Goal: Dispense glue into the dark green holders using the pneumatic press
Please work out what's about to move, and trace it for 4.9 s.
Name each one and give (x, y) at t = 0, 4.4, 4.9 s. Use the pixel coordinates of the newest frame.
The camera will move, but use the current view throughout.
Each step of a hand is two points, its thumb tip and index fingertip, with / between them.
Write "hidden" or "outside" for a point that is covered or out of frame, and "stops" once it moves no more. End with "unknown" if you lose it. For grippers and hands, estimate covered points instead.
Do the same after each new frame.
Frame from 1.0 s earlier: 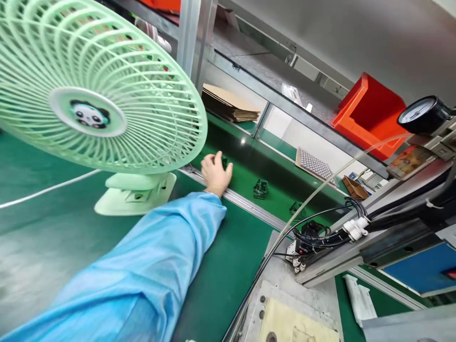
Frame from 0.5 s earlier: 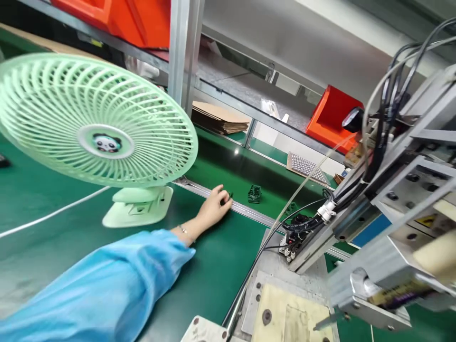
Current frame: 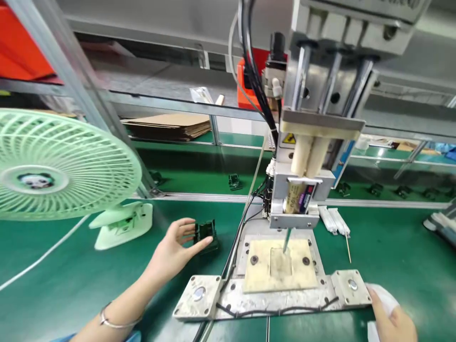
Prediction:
dark green plastic holder: (205, 236) (283, 260) (283, 260)
white wiping cloth: (382, 304) (366, 292) (371, 291)
right hand: (369, 292)/(371, 310) (349, 279)/(355, 288) (352, 280)/(361, 290)

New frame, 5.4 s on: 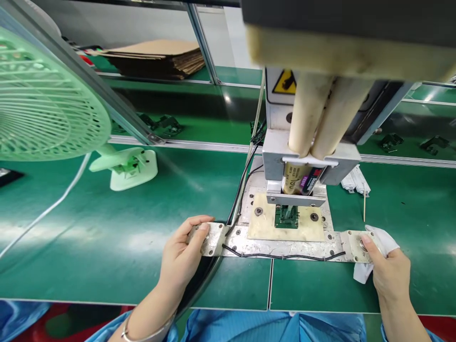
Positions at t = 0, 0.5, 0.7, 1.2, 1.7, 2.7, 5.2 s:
dark green plastic holder: (286, 216) (286, 216) (287, 211) (283, 264) outside hidden (222, 115)
dark green plastic holder: (168, 126) (168, 126) (168, 126) (168, 126) (168, 126) (168, 126) (192, 194)
white wiping cloth: (379, 247) (377, 246) (377, 244) (393, 260) outside outside (384, 270)
left hand: (208, 224)/(211, 223) (273, 229)/(262, 191) (291, 226)/(290, 201) (296, 268)/(291, 246) outside/(318, 333) outside (193, 200)/(185, 188)
right hand: (361, 236)/(367, 239) (359, 235)/(364, 239) (359, 234)/(363, 235) (364, 249)/(371, 246) outside outside (374, 265)/(369, 270)

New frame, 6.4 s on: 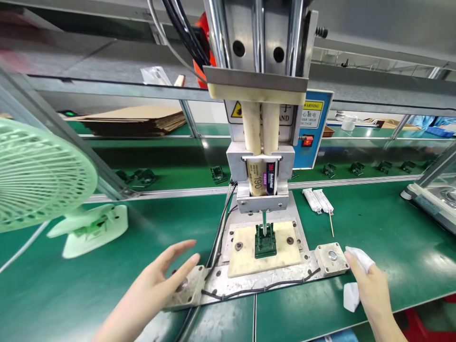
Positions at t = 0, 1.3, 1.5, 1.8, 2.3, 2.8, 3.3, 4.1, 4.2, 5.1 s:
dark green plastic holder: (265, 242) (265, 242) (265, 242) (265, 242) (265, 242) (265, 242) (265, 242) (265, 242) (265, 242) (262, 270)
white wiping cloth: (358, 267) (347, 260) (347, 260) (346, 260) (346, 259) stops
left hand: (204, 256)/(200, 244) (190, 267)/(193, 265) (190, 267)/(193, 265) (190, 267)/(193, 265) (190, 266)/(193, 264) (190, 269)/(193, 264) (190, 268)/(192, 265) (193, 269)/(193, 266) (194, 268)/(190, 262) (274, 257)/(261, 270)
right hand: (344, 256)/(346, 265) (332, 249)/(338, 258) (332, 249)/(338, 258) (332, 249)/(338, 255) stops

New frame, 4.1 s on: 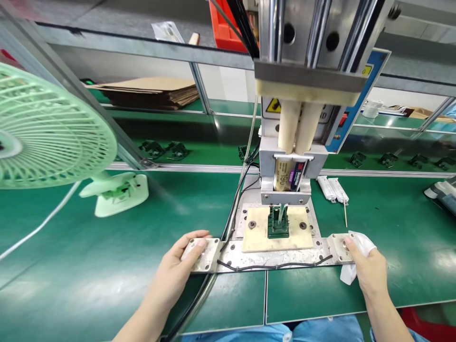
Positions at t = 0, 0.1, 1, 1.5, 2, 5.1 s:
dark green plastic holder: (278, 223) (278, 223) (274, 248) (286, 322) outside hidden
dark green plastic holder: (177, 151) (177, 151) (177, 151) (177, 151) (177, 151) (199, 208)
white wiping cloth: (359, 249) (359, 250) (361, 247) (317, 333) outside (372, 269)
left hand: (209, 239)/(207, 236) (210, 238)/(205, 232) (289, 238)/(274, 248) outside/(309, 297) outside/(299, 321) (201, 209)/(188, 200)
right hand: (344, 237)/(349, 243) (344, 237)/(349, 242) (345, 236)/(350, 242) outside outside (358, 262)/(367, 286)

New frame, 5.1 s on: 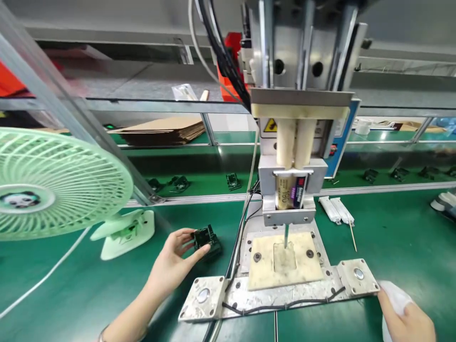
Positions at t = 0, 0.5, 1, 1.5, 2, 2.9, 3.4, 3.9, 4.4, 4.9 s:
dark green plastic holder: (207, 242) (286, 266) (285, 250) stops
white wiping cloth: (395, 301) (390, 302) (389, 300) (372, 277) (373, 277) stops
left hand: (209, 244)/(195, 235) (292, 266)/(280, 242) (289, 273)/(274, 230) (213, 275)/(214, 265) (212, 275)/(214, 267) stops
right hand: (378, 292)/(394, 325) (377, 291)/(376, 297) (375, 290)/(376, 298) (356, 263)/(358, 267) (355, 263)/(360, 274) (356, 264)/(362, 277) (355, 264)/(361, 277) (356, 264)/(361, 276) (356, 264)/(361, 275) (357, 265)/(362, 273)

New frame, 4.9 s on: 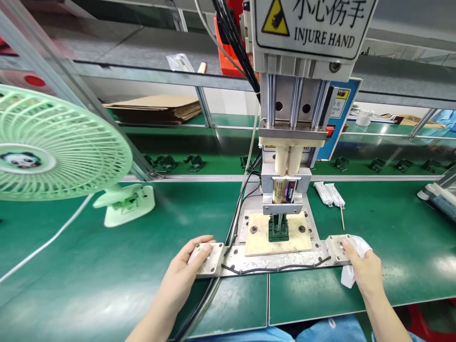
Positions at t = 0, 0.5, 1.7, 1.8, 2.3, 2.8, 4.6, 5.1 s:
dark green plastic holder: (279, 228) (279, 228) (276, 274) (279, 292) (294, 334) outside (233, 164) (233, 164)
dark green plastic holder: (195, 162) (195, 162) (195, 162) (195, 162) (195, 162) (195, 162) (200, 162) (205, 169)
white wiping cloth: (358, 252) (357, 252) (368, 262) (357, 296) outside outside hidden hidden
left hand: (213, 242)/(213, 239) (212, 242)/(211, 240) (292, 290)/(287, 266) (295, 327)/(293, 278) outside/(305, 306) outside/(299, 324) (228, 163)/(216, 155) (217, 173)/(214, 176)
right hand: (342, 241)/(346, 248) (342, 241)/(346, 247) (345, 255)/(350, 255) (333, 296)/(334, 276) outside outside unknown

